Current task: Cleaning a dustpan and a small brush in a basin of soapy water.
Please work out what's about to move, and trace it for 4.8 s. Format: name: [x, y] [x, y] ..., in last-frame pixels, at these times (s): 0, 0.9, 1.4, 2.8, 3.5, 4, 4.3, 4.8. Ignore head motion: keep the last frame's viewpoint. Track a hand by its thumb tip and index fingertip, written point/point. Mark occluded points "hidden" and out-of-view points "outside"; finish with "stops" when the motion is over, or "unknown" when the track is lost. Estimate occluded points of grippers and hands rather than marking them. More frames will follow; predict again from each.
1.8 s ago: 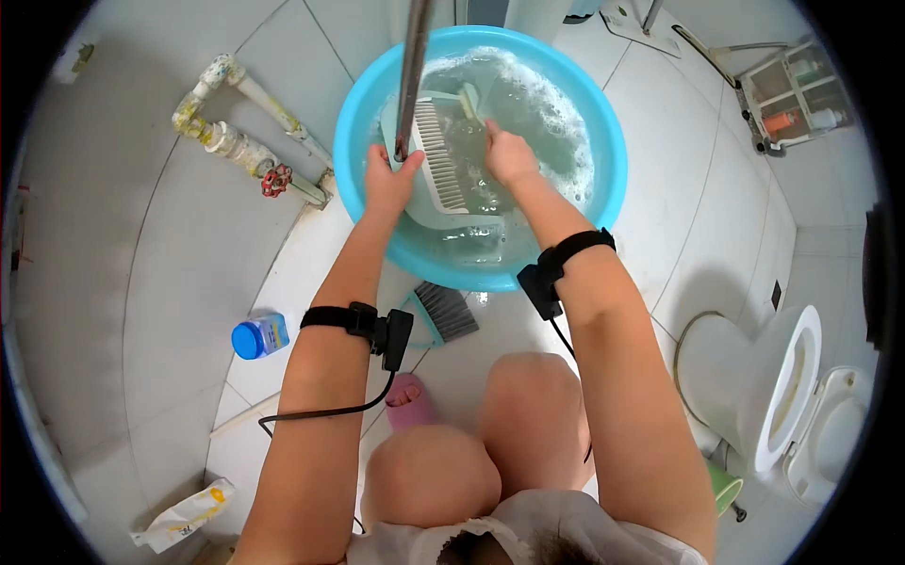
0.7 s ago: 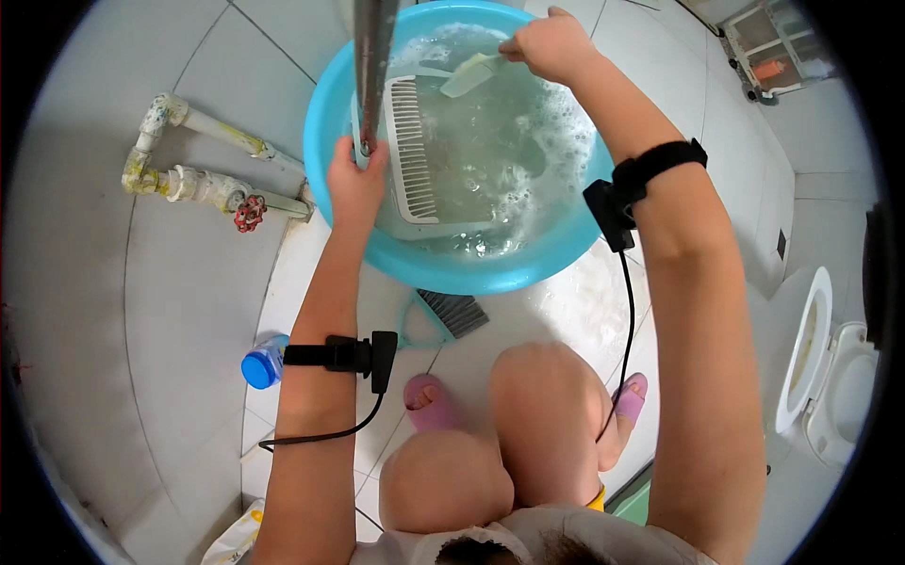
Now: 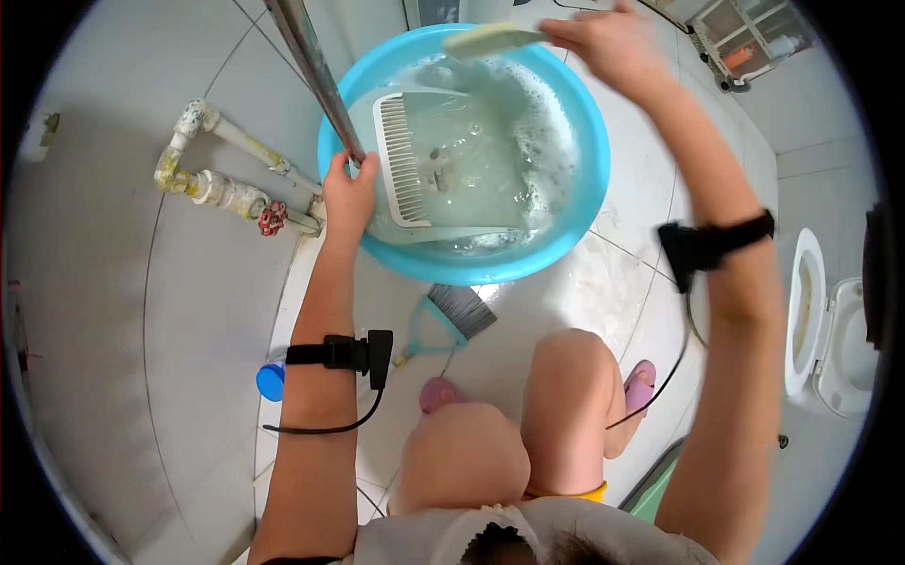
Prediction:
pale green long-handled dustpan: [436, 164] [430, 166] [433, 161] [441, 159] [447, 151] [432, 138] [424, 130] [410, 167]
pale green scrub brush: [495, 40] [440, 207] [454, 214] [503, 111] [494, 134] [458, 187] [439, 157] [491, 123]
left hand: [369, 149]/[357, 152] [364, 154]/[357, 165] [368, 150]/[361, 162] [377, 147]/[370, 161] [377, 140]/[371, 151] [375, 114]/[357, 128] [363, 101]/[340, 118] [321, 134]/[307, 151]
right hand: [561, 43]/[552, 42] [473, 204]/[468, 205] [493, 207]/[483, 203] [555, 127]/[533, 108] [514, 159]/[505, 147] [499, 193]/[494, 187] [481, 180]/[470, 168] [522, 159]/[504, 137]

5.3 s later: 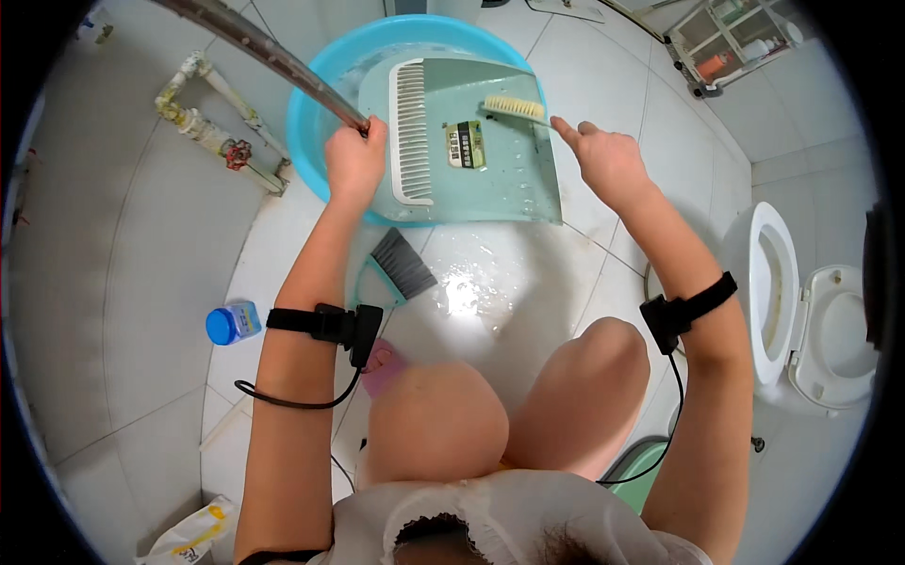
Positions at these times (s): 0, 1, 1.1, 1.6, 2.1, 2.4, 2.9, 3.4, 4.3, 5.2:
pale green long-handled dustpan: [460, 141] [497, 148] stops
pale green scrub brush: [519, 110] [540, 153] [556, 136] [556, 141] [538, 142] [548, 138] [551, 138] [549, 135] [551, 146] [513, 127]
left hand: [374, 108]/[369, 130] [432, 100]/[421, 117] [433, 101]/[421, 118] [436, 97]/[422, 114] [434, 94]/[422, 111] [438, 95]/[427, 112] [447, 95]/[433, 112] [447, 97]/[432, 114] [446, 95]/[432, 112] [441, 94]/[426, 110]
right hand: [588, 150]/[558, 114] [597, 195]/[573, 161] [603, 191]/[582, 156] [603, 196]/[578, 153] [569, 189]/[561, 164] [576, 181]/[567, 154] [578, 196]/[570, 154] [576, 196]/[569, 167] [581, 210]/[568, 168] [545, 197]/[538, 167]

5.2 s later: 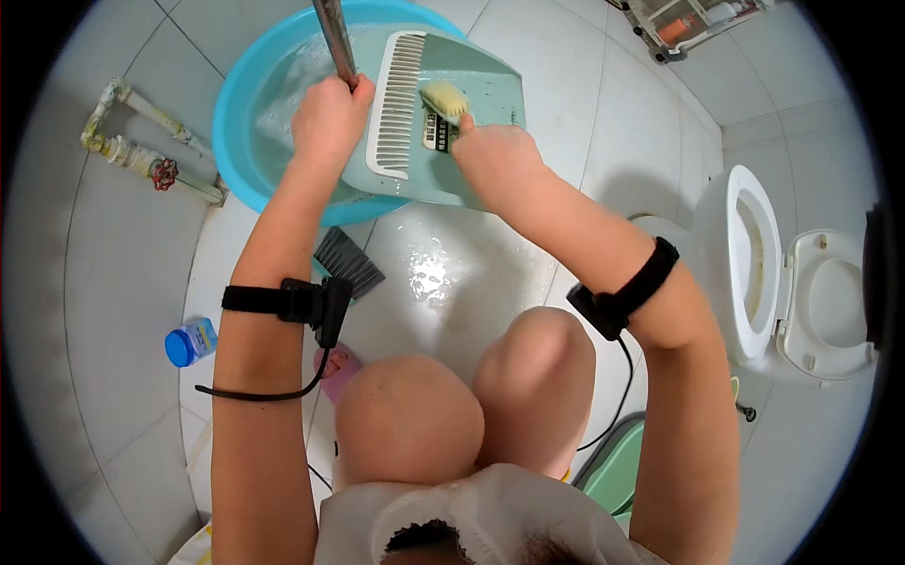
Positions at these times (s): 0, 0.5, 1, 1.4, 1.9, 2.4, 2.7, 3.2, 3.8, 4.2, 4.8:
pale green long-handled dustpan: [436, 121] [433, 123] [429, 126] [425, 125] [320, 100] [324, 114] [290, 102] [270, 90] [312, 87] [379, 125] [380, 142]
pale green scrub brush: [448, 105] [446, 110] [438, 143] [473, 116] [399, 81] [359, 113] [324, 104] [343, 82] [404, 77] [480, 124] [480, 99]
left hand: [365, 78]/[353, 97] [364, 79]/[350, 98] [356, 83]/[343, 102] [341, 77]/[324, 98] [242, 80]/[234, 102] [278, 87]/[263, 101] [245, 65]/[220, 84] [204, 57]/[186, 79] [214, 78]/[210, 102] [281, 96]/[275, 116] [291, 91]/[281, 112]
right hand: [490, 178]/[479, 145] [487, 174]/[476, 133] [502, 189]/[482, 154] [515, 145]/[506, 128] [437, 104]/[437, 94] [380, 147]/[377, 135] [359, 138]/[348, 115] [372, 122]/[352, 98] [494, 116]/[459, 83] [535, 161]/[525, 129] [525, 131]/[513, 113]

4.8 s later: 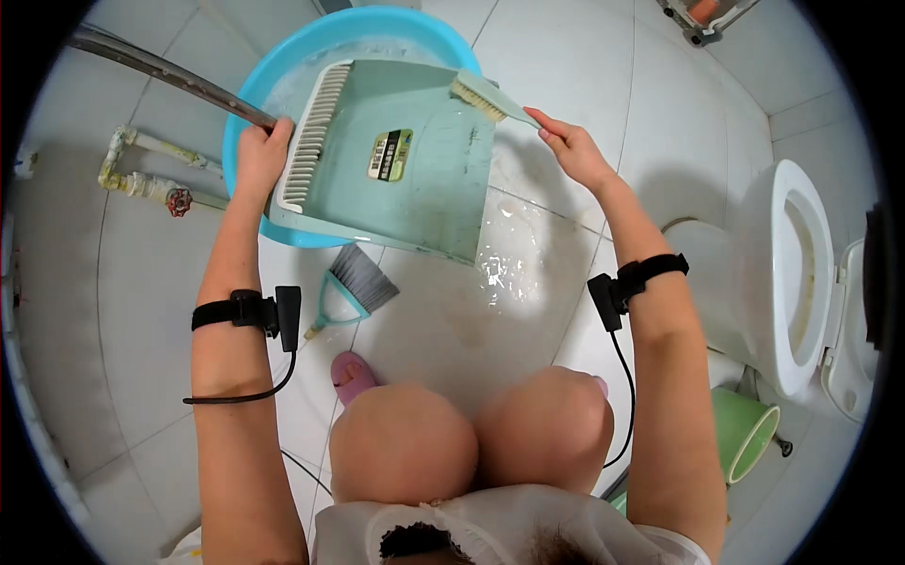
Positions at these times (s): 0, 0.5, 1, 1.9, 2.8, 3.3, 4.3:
pale green long-handled dustpan: [386, 154] [387, 151] [380, 150] [381, 146] [381, 138] [376, 132] [385, 136]
pale green scrub brush: [489, 99] [521, 107] [499, 88] [471, 180] [447, 199] [419, 172] [432, 125]
right hand: [542, 130]/[527, 111] [558, 137]/[544, 115] [557, 134]/[546, 108] [540, 197]/[515, 171] [550, 198]/[500, 178] [499, 196]/[461, 174] [500, 162]/[469, 139]

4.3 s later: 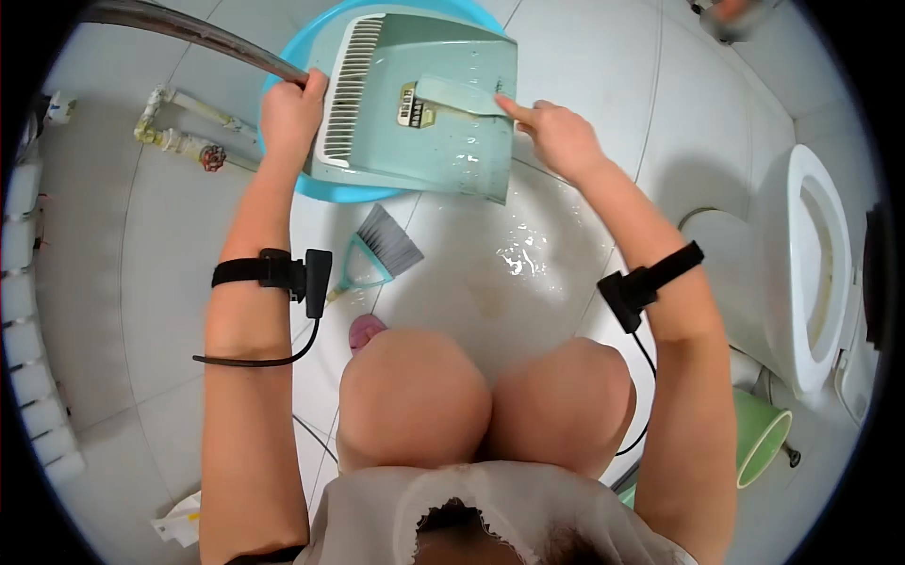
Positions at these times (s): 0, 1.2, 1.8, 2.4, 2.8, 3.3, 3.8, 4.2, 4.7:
pale green long-handled dustpan: [414, 106] [419, 116] [427, 120] [427, 132] [427, 132] [425, 130] [421, 129] [422, 123] [429, 124]
pale green scrub brush: [461, 96] [372, 152] [404, 79] [406, 108] [402, 132] [387, 180] [424, 154] [447, 119] [429, 94]
left hand: [321, 63]/[313, 88] [317, 74]/[309, 100] [326, 66]/[314, 92] [337, 71]/[326, 92] [338, 71]/[327, 93] [333, 73]/[323, 98] [332, 79]/[321, 104] [333, 79]/[322, 105] [342, 75]/[331, 101]
right hand: [526, 135]/[497, 111] [439, 143]/[420, 134] [450, 91]/[440, 84] [457, 117]/[443, 111] [472, 128]/[447, 114] [470, 177]/[440, 165] [500, 155]/[460, 137] [515, 131]/[479, 113] [490, 116]/[455, 97]

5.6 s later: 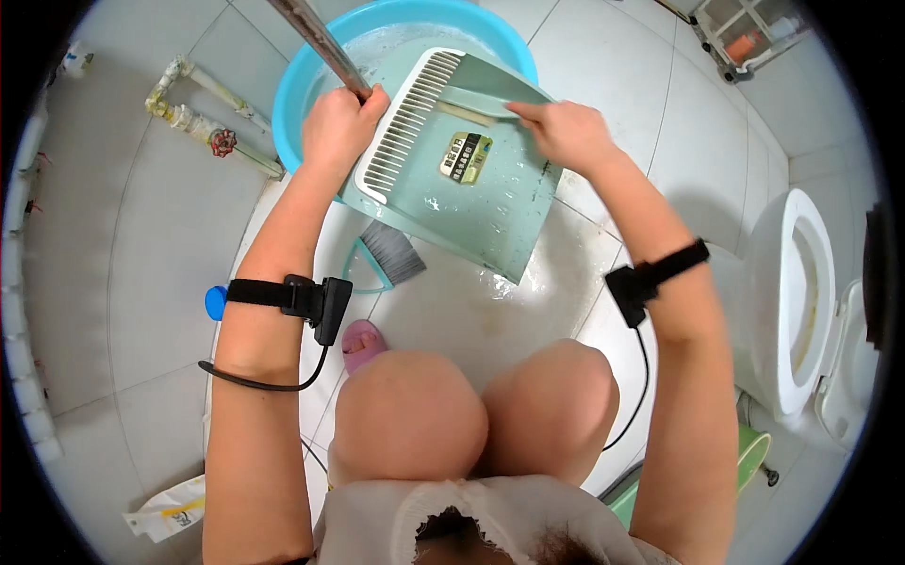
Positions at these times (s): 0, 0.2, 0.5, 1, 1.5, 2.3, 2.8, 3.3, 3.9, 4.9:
pale green long-handled dustpan: [457, 155] [458, 152] [453, 165] [459, 164] [461, 165] [457, 160] [457, 152] [453, 151] [453, 147] [406, 119]
pale green scrub brush: [475, 106] [504, 111] [487, 116] [478, 109] [460, 115] [442, 130] [434, 161] [420, 179] [494, 121] [477, 131]
left hand: [382, 87]/[364, 105] [384, 89]/[364, 109] [379, 90]/[364, 108] [387, 88]/[368, 109] [384, 90]/[367, 106] [383, 83]/[365, 100] [376, 78]/[358, 98] [372, 82]/[357, 101] [371, 79]/[358, 99] [358, 77]/[339, 85]
right hand: [533, 120]/[517, 107] [554, 125]/[539, 112] [536, 129]/[519, 115] [530, 119]/[517, 109] [509, 118]/[497, 109] [494, 146]/[472, 127] [497, 172]/[471, 151] [491, 177]/[466, 157] [557, 166]/[524, 133] [485, 162]/[487, 154]

